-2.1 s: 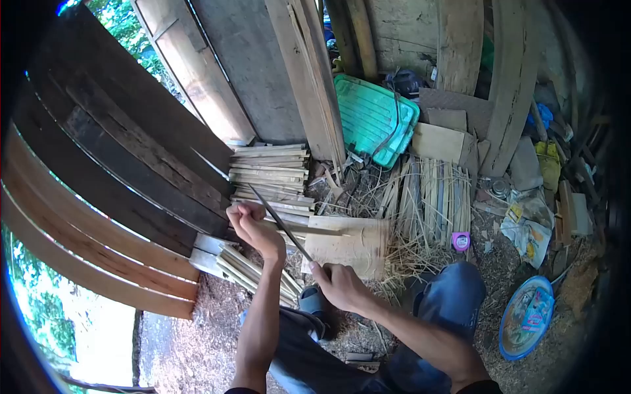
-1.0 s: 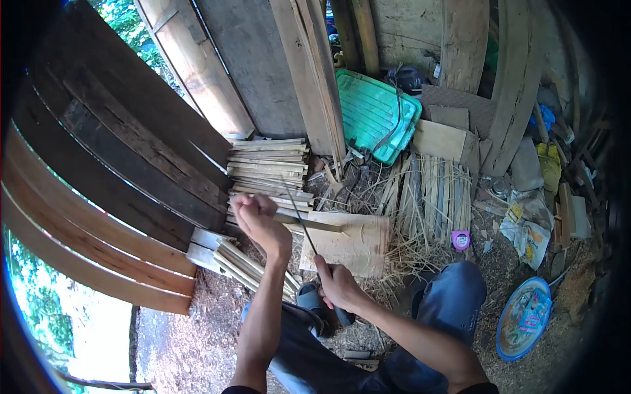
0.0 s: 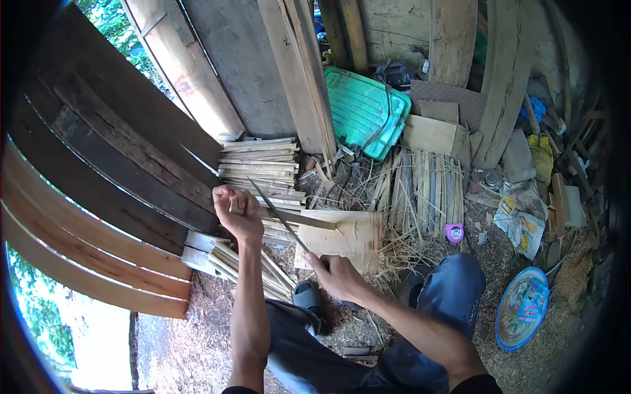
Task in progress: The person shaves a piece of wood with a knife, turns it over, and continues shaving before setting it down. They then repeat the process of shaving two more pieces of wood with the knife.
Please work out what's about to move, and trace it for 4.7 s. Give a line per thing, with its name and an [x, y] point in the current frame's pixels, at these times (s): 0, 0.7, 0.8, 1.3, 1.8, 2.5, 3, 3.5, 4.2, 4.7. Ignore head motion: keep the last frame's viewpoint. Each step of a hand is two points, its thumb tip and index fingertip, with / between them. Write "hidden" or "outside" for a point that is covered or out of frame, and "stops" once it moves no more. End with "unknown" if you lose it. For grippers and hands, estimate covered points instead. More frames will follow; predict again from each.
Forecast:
flat bamboo strip: [286, 217] [277, 213] [279, 214] [273, 215] [279, 215] [273, 217] [273, 214] [282, 218] [276, 218] [268, 214]
long knife with a dark handle: [299, 241] [324, 241] [312, 241] [320, 243] [313, 244] [346, 251] [326, 248] [307, 239] [309, 242] [329, 246]
left hand: [227, 191]/[232, 194] [214, 186]/[243, 198] [222, 184]/[246, 200] [219, 186]/[235, 207] [217, 193]/[235, 207] [211, 199]/[228, 210] [210, 193]/[230, 207] [227, 191]/[244, 215] [216, 191]/[235, 210] [221, 190]/[239, 196]
right hand: [310, 255]/[323, 277] [328, 243]/[334, 270] [322, 250]/[330, 276] [325, 249]/[337, 275] [316, 250]/[326, 277] [347, 253]/[352, 275] [330, 251]/[337, 277] [315, 246]/[329, 274] [315, 250]/[326, 277] [332, 254]/[341, 275]

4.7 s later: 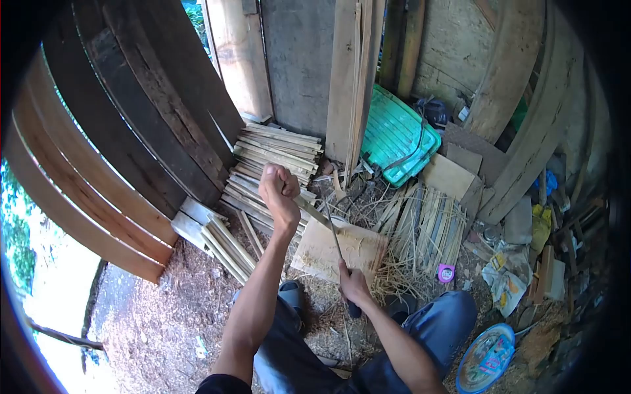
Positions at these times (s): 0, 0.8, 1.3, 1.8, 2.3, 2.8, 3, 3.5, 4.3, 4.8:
long knife with a dark handle: [339, 253] [339, 252] [336, 256] [333, 256] [334, 258] [348, 264] [350, 265] [320, 241] [340, 257] [347, 261]
left hand: [265, 168]/[280, 179] [271, 164]/[288, 183] [258, 163]/[273, 181] [260, 164]/[273, 182] [259, 166]/[272, 183] [260, 161]/[275, 179] [258, 160]/[274, 177] [262, 162]/[280, 179] [250, 160]/[265, 175] [254, 158]/[271, 174]
right hand: [340, 261]/[343, 284] [345, 255]/[345, 281] [336, 258]/[341, 288] [336, 259]/[340, 283] [336, 265]/[343, 280] [349, 264]/[346, 288] [349, 267]/[350, 290] [326, 254]/[326, 283] [340, 262]/[344, 286] [348, 261]/[348, 284]

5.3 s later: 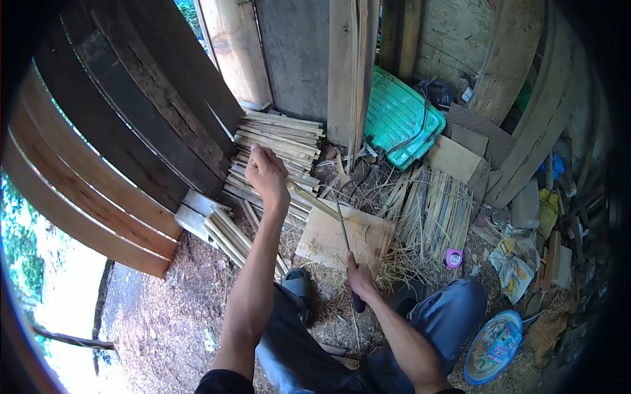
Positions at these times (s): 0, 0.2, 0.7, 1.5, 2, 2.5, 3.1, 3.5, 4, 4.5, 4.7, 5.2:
long knife with a dark handle: [348, 249] [353, 252] [343, 243] [307, 226] [339, 241] [339, 240] [349, 248] [349, 249] [353, 251] [350, 249] [340, 237] [350, 243]
left hand: [251, 145]/[270, 161] [251, 145]/[270, 160] [239, 158]/[260, 170] [238, 164]/[258, 169] [238, 166]/[256, 172] [254, 154]/[273, 169] [240, 158]/[259, 169] [242, 158]/[258, 172] [247, 154]/[264, 169] [250, 152]/[267, 167] [259, 148]/[272, 167] [269, 149]/[279, 170]
right hand: [352, 252]/[351, 275] [351, 254]/[353, 275] [342, 242]/[344, 268] [312, 239]/[319, 258] [340, 242]/[338, 269] [342, 239]/[343, 266] [349, 251]/[348, 275] [350, 251]/[346, 277] [352, 253]/[355, 276] [351, 252]/[351, 275] [346, 240]/[345, 268] [355, 248]/[351, 274]

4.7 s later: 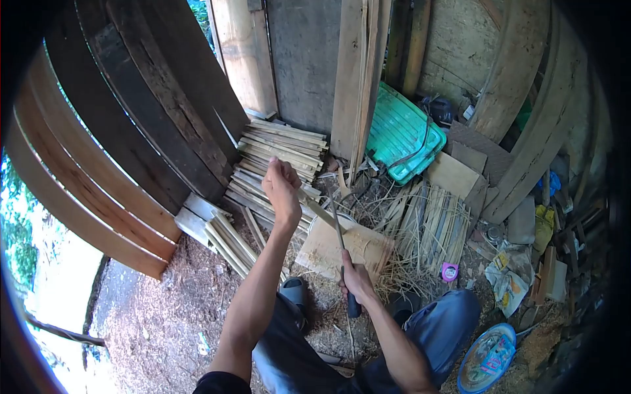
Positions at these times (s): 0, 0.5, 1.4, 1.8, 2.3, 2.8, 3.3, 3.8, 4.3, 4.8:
flat bamboo strip: [312, 205] [314, 206] [334, 187] [396, 191] [373, 178] [323, 163] [329, 180] [326, 200] [321, 215] [313, 216]
long knife with a dark handle: [342, 247] [350, 253] [387, 187] [425, 168] [457, 184] [434, 189] [392, 227] [375, 219] [348, 244] [339, 256]
left hand: [271, 157]/[282, 176] [280, 158]/[288, 180] [343, 182]/[340, 177] [386, 203]/[381, 197] [367, 198]/[365, 204] [336, 166]/[332, 160] [340, 193]/[334, 187] [319, 162]/[318, 163] [282, 161]/[297, 179] [264, 164]/[282, 181]
right hand: [348, 250]/[345, 277] [355, 259]/[351, 283] [373, 209]/[378, 216] [405, 184]/[401, 187] [440, 174]/[433, 177] [420, 187]/[420, 200] [376, 233]/[390, 246] [372, 229]/[372, 250] [354, 253]/[342, 278] [343, 259]/[342, 286]

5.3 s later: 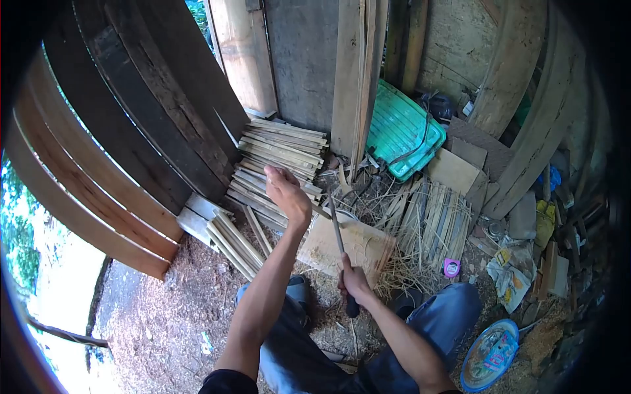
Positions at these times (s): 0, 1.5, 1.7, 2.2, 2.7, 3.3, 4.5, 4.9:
flat bamboo strip: [315, 208] [313, 206] [313, 205] [308, 198] [305, 200] [307, 199] [312, 206] [307, 206]
left hand: [267, 168]/[287, 182] [254, 168]/[275, 179] [259, 167]/[278, 179] [255, 154]/[281, 167] [263, 157]/[280, 175] [270, 157]/[287, 174] [256, 165]/[278, 177] [249, 167]/[273, 177]

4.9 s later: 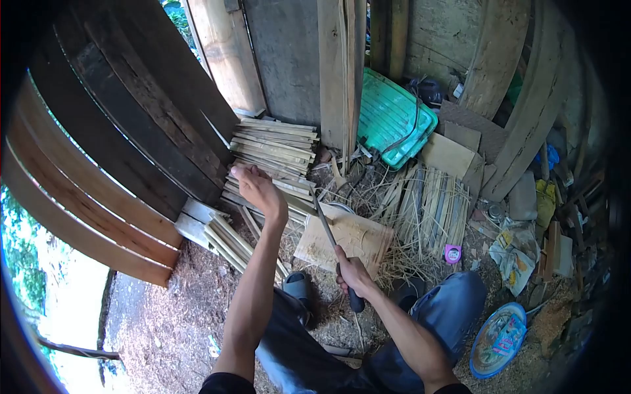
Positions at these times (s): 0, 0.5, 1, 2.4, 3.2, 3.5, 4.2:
long knife with a dark handle: [333, 243] [337, 236] [338, 248] [346, 255] [338, 234] [341, 248] [338, 243]
left hand: [232, 169]/[257, 177] [237, 168]/[260, 175] [240, 168]/[266, 176] [234, 167]/[255, 176] [245, 158]/[258, 167] [246, 162]/[259, 171] [248, 165]/[263, 170]
right hand: [339, 247]/[342, 275] [338, 243]/[341, 265] [340, 249]/[344, 275] [347, 259]/[351, 283] [341, 242]/[336, 268] [348, 254]/[346, 278] [344, 249]/[337, 275]

